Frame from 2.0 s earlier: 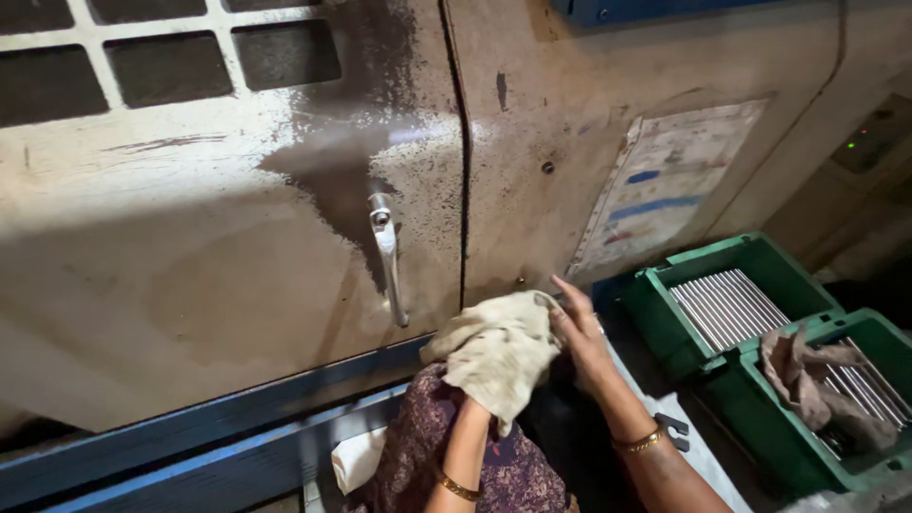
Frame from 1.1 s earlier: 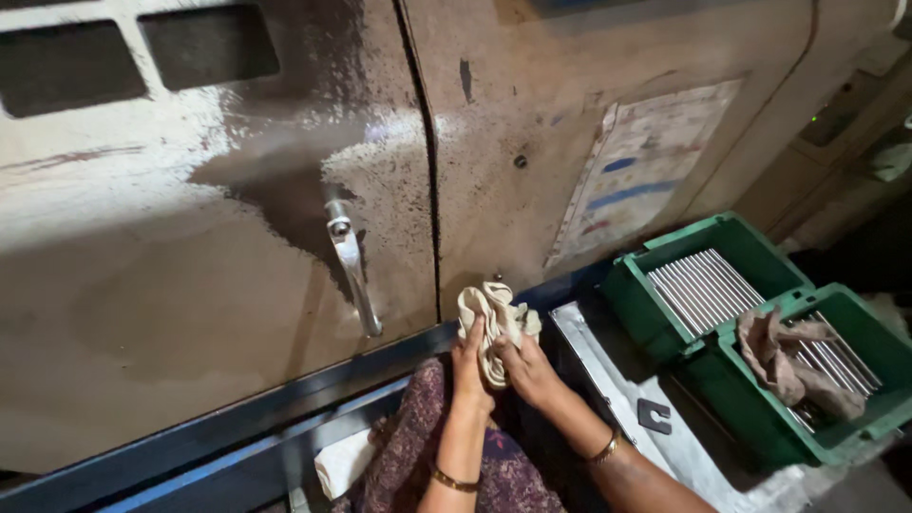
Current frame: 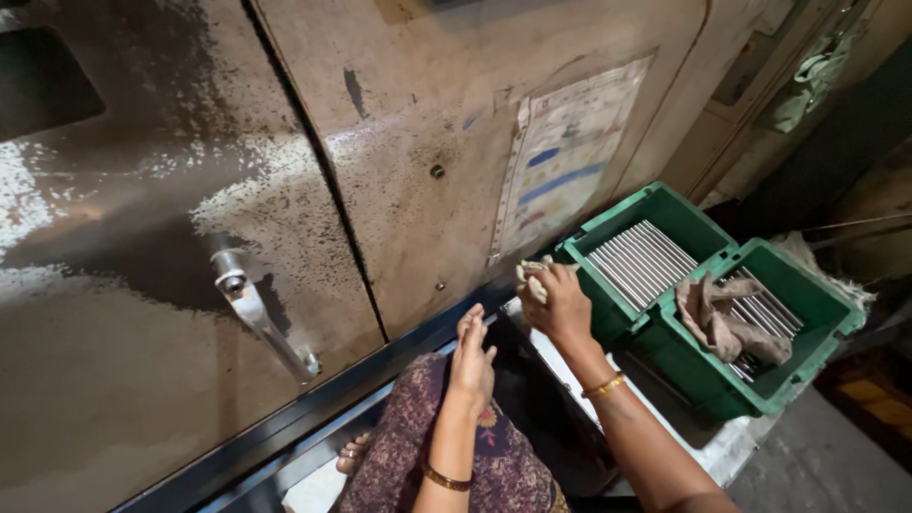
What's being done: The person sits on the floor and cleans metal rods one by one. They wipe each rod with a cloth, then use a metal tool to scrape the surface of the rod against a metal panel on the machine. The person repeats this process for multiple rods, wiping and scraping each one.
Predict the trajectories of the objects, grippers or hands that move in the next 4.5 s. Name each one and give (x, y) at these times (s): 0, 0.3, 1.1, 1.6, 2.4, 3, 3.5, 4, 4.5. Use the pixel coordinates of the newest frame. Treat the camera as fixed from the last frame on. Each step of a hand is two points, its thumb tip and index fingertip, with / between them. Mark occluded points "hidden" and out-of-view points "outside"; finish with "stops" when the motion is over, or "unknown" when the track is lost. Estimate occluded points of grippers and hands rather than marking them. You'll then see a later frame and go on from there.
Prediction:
cream wiping cloth: (536, 282) (520, 304) (532, 299) stops
steel rod: hidden hidden hidden (624, 363) (382, 385) (287, 475) (280, 446) (275, 444) (283, 255)
left hand: (475, 318)/(479, 305) (479, 327)/(486, 313) (475, 344)/(477, 328) (451, 362)/(454, 349) (363, 489)/(343, 447) outside outside outside outside/(282, 510)
right hand: (521, 297)/(529, 277) (504, 330)/(515, 292) (622, 358)/(622, 351) (623, 357)/(613, 345) (402, 331)/(392, 303) (300, 461)/(287, 384) (288, 446)/(287, 343) (278, 461)/(225, 422) (314, 244)/(240, 279)

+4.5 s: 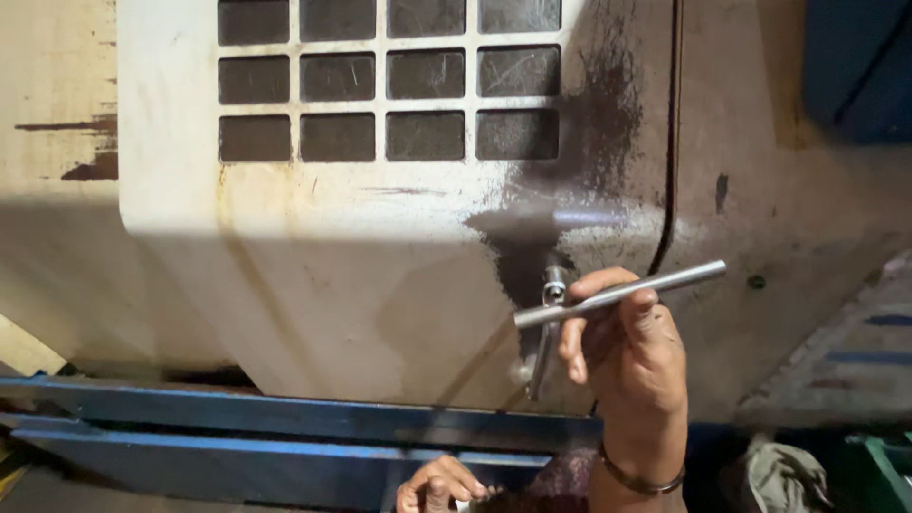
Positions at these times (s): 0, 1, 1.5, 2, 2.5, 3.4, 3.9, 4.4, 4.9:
steel rod: (621, 294) (523, 349) (520, 352) (523, 345) (641, 298) (622, 288) stops
left hand: (442, 482)/(463, 494) (515, 449)/(509, 423) (512, 451)/(511, 427) (564, 447)/(555, 417) (552, 351)/(545, 321) (569, 328)/(568, 274) (580, 326)/(580, 282) stops
right hand: (653, 296)/(580, 296) (516, 358)/(491, 331) (510, 359)/(514, 264) (526, 369)/(492, 308) (625, 312)/(622, 265) (613, 278)/(612, 250) (608, 282)/(608, 254) stops

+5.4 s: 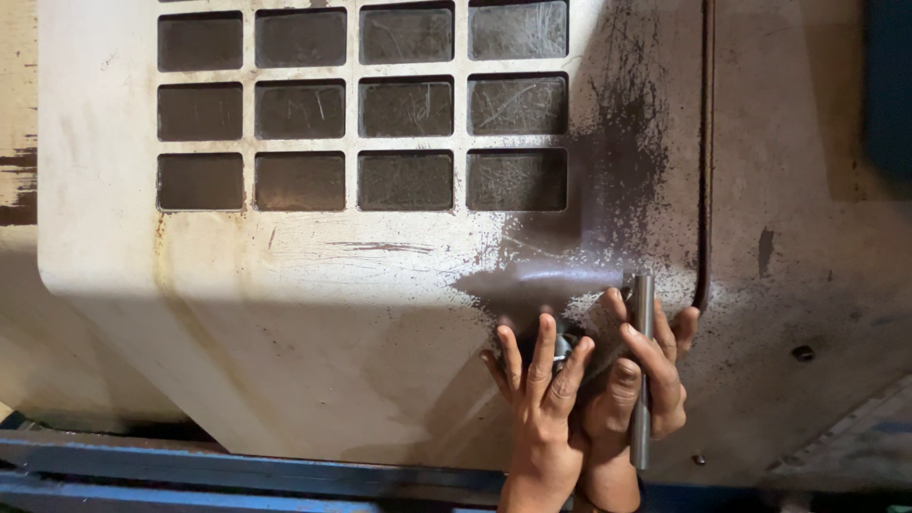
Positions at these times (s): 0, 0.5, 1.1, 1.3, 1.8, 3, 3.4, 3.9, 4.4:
steel rod: (641, 370) (642, 373) (641, 374) (639, 374) (643, 372) (644, 376) (644, 376) (643, 376) (694, 408)
left hand: (596, 390)/(588, 345) (589, 390)/(588, 345) (587, 389)/(587, 346) (589, 390)/(587, 347) (585, 385)/(589, 345) (588, 389)/(590, 346) (585, 389)/(589, 349) (584, 388)/(590, 349) (581, 430)/(586, 404)
right hand: (633, 360)/(625, 323) (633, 360)/(625, 325) (632, 360)/(622, 325) (632, 359)/(621, 326) (633, 358)/(622, 324) (634, 363)/(622, 328) (634, 364)/(623, 327) (633, 363)/(621, 328) (711, 427)/(685, 377)

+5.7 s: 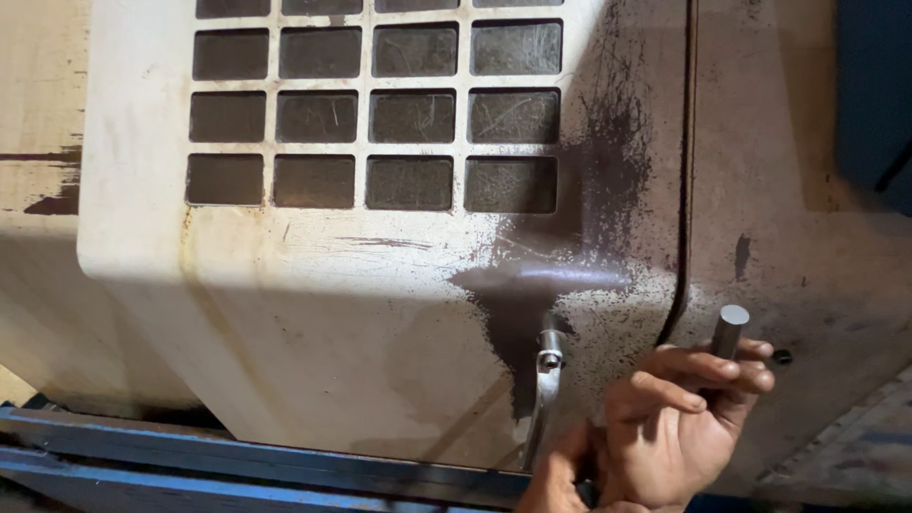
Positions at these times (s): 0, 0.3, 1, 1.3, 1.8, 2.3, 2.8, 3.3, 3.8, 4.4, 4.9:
steel rod: (724, 349) (726, 350) (715, 379) (688, 373) (687, 371) (686, 367) (717, 382) (711, 401) (743, 393) (745, 390) (753, 382)
left hand: (637, 507)/(609, 426) (628, 494)/(583, 479) (548, 404)/(546, 359) (551, 406)/(551, 358) (550, 401)/(551, 356) (547, 402)/(550, 357) (545, 403)/(545, 357) (538, 406)/(534, 356) (535, 407)/(533, 357) stops
right hand: (760, 379)/(769, 376) (777, 385)/(762, 378) (712, 366)/(718, 325) (678, 364)/(683, 334) (679, 355)/(680, 326) (675, 347)/(680, 316) (688, 340)/(696, 311) (671, 372)/(674, 336) (771, 363)/(719, 338) (759, 360)/(706, 332) (778, 348)/(717, 334)

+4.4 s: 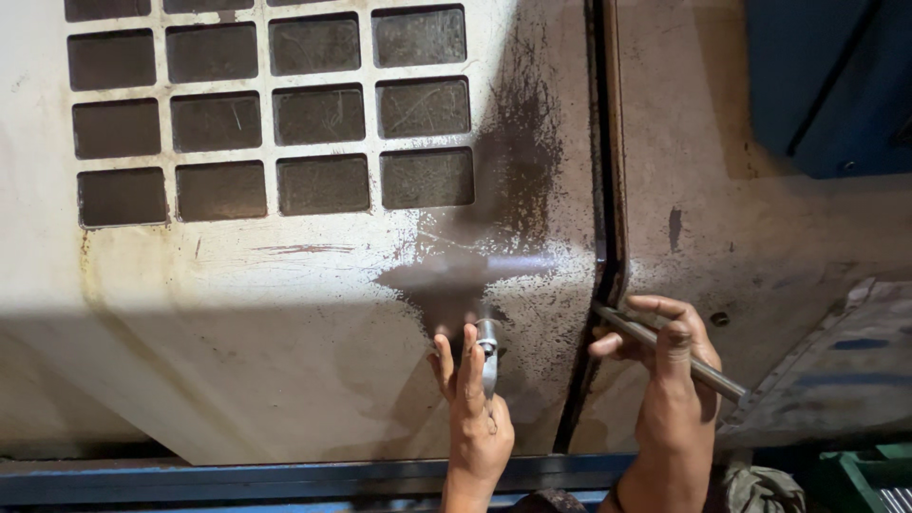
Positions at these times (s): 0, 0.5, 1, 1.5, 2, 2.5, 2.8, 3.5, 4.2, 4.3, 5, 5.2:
steel rod: (671, 352) (680, 343) (657, 350) (676, 345) (657, 351) (637, 347) (649, 347) (660, 345) (645, 345) stops
right hand: (679, 323)/(637, 301) (698, 309)/(648, 302) (656, 319)/(629, 300) (694, 320)/(647, 302) (644, 312)/(628, 300) (614, 311)/(605, 307) (634, 320)/(607, 305) (647, 318)/(623, 303) (622, 317)/(608, 304) (620, 317)/(606, 304) stops

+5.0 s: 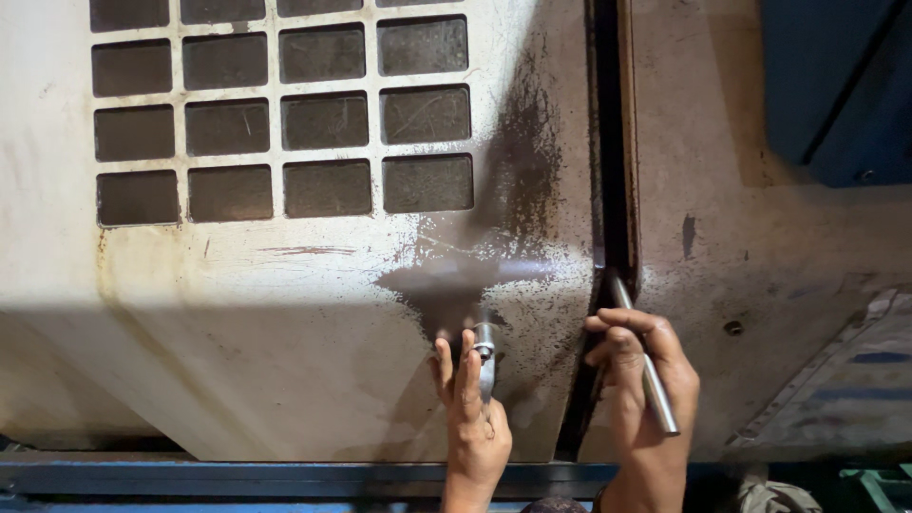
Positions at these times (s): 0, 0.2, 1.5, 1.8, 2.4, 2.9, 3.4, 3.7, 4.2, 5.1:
steel rod: (644, 355) (640, 354) (643, 355) (643, 352) (649, 354) (681, 381) (679, 379) (687, 367) (649, 353) (656, 353)
right hand: (616, 326)/(608, 312) (613, 327)/(602, 315) (617, 327)/(609, 314) (616, 321)/(607, 310) (627, 327)/(619, 312) (679, 360)/(648, 336) (681, 351)/(649, 332) (680, 331)/(654, 319) (638, 320)/(617, 309) (649, 321)/(626, 308)

